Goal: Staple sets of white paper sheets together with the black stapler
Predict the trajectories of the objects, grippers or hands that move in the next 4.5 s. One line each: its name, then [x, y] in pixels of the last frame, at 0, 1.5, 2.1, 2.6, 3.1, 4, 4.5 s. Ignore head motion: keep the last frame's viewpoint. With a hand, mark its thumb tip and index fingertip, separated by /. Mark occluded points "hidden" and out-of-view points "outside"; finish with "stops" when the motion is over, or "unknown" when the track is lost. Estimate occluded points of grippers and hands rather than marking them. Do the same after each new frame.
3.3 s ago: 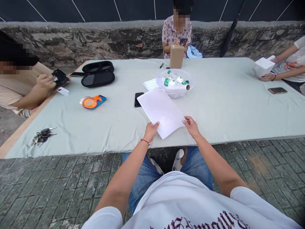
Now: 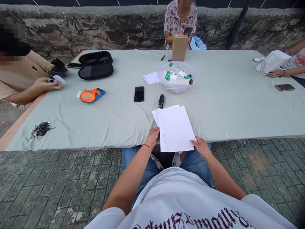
left hand: [164, 127]/[163, 129] [161, 126]/[160, 128] [161, 128]/[151, 123] [162, 128]/[153, 123] [158, 127]/[157, 126] [162, 114]/[161, 113] [174, 118]/[174, 119]
right hand: [190, 140]/[189, 139] [188, 136]/[189, 140] [196, 133]/[197, 135] [214, 121]/[215, 125] [198, 130]/[196, 130] [194, 134]/[195, 134] [188, 120]/[186, 121]

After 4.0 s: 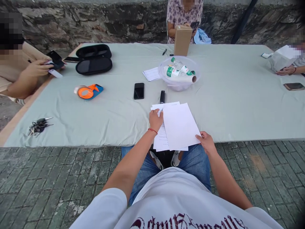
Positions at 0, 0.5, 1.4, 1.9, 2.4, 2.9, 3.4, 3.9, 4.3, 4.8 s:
left hand: [162, 113]/[161, 111] [175, 117]/[175, 118] [173, 128]/[174, 125] [174, 129]/[175, 128] [174, 128]/[174, 128] [173, 127]/[174, 127] [175, 126]/[176, 126] [152, 125]/[150, 120] [162, 124]/[159, 118] [161, 120]/[155, 118]
right hand: [195, 135]/[196, 134] [189, 120]/[188, 121] [179, 125]/[182, 128] [178, 127]/[181, 129] [178, 127]/[180, 129] [179, 126]/[178, 126] [179, 125]/[179, 125] [195, 119]/[194, 118] [196, 142]/[196, 145] [189, 139]/[190, 140]

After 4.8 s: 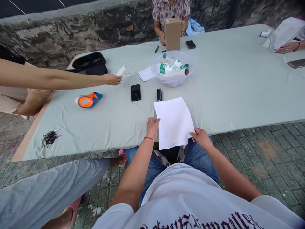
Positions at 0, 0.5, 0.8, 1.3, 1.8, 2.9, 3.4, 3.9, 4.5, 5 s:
stack of white paper sheets: [174, 123] [175, 111] [180, 92] [172, 102] [169, 103] [172, 127] [174, 129] [172, 127] [172, 126] [172, 121]
left hand: [161, 118]/[155, 117] [168, 114]/[166, 111] [164, 104]/[162, 95] [160, 104]/[159, 101] [158, 105]/[157, 101] [164, 120]/[164, 120] [167, 123]/[168, 123] [162, 122]/[164, 121] [161, 120]/[164, 120] [163, 116]/[164, 116]
right hand: [191, 134]/[192, 135] [193, 121]/[197, 112] [191, 104]/[188, 94] [183, 102]/[180, 96] [178, 102]/[176, 99] [184, 117]/[183, 116] [177, 104]/[175, 104] [190, 97]/[186, 100] [179, 117]/[178, 117] [186, 107]/[184, 111]

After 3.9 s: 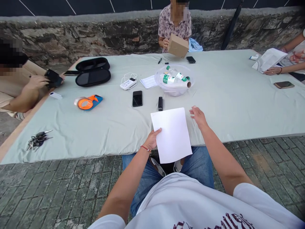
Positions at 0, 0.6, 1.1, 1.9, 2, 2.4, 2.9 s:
stack of white paper sheets: [171, 135] [171, 134] [172, 129] [170, 105] [169, 103] [168, 107] [168, 115]
left hand: [162, 129]/[164, 128] [161, 127]/[164, 127] [164, 124]/[165, 123] [159, 105]/[157, 101] [158, 104]/[156, 101] [147, 97]/[148, 99] [144, 94]/[145, 102]
right hand: [190, 107]/[186, 109] [178, 126]/[177, 125] [186, 116]/[184, 120] [188, 101]/[182, 97] [187, 100]/[181, 97] [186, 98]/[181, 98] [186, 98]/[181, 100]

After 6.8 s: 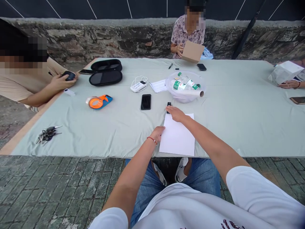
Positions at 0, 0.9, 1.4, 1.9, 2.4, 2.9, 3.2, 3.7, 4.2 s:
stack of white paper sheets: [177, 134] [176, 139] [177, 151] [176, 155] [178, 149] [181, 151] [190, 144] [188, 142] [188, 143]
left hand: [167, 127]/[166, 127] [165, 133]/[164, 134] [165, 147]/[164, 149] [164, 148]/[162, 150] [164, 148]/[163, 144] [167, 146]/[163, 145] [164, 144]/[160, 140] [164, 140]/[164, 136] [169, 139]/[169, 138]
right hand: [173, 115]/[164, 109] [187, 113]/[186, 108] [197, 155]/[191, 157] [191, 156]/[191, 160] [193, 153]/[193, 155] [194, 151]/[195, 152] [205, 147]/[205, 149] [202, 148]/[201, 146] [204, 146]/[203, 146]

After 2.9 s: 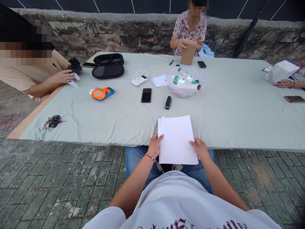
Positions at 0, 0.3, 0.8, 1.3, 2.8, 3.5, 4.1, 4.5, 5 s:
stack of white paper sheets: [177, 140] [187, 135] [184, 133] [184, 134] [174, 117] [178, 111] [177, 111] [178, 115] [179, 119]
left hand: [165, 134]/[162, 135] [162, 133]/[159, 130] [163, 129]/[162, 126] [167, 129]/[167, 129] [169, 119]/[168, 114] [170, 118]/[168, 111] [168, 119]/[167, 113] [171, 126]/[169, 119] [169, 122]/[170, 117]
right hand: [190, 141]/[191, 142] [200, 138]/[200, 140] [197, 138]/[196, 137] [199, 136]/[199, 137] [190, 123]/[192, 117] [190, 116]/[189, 110] [188, 119]/[186, 110] [186, 123]/[185, 113] [186, 120]/[184, 117]

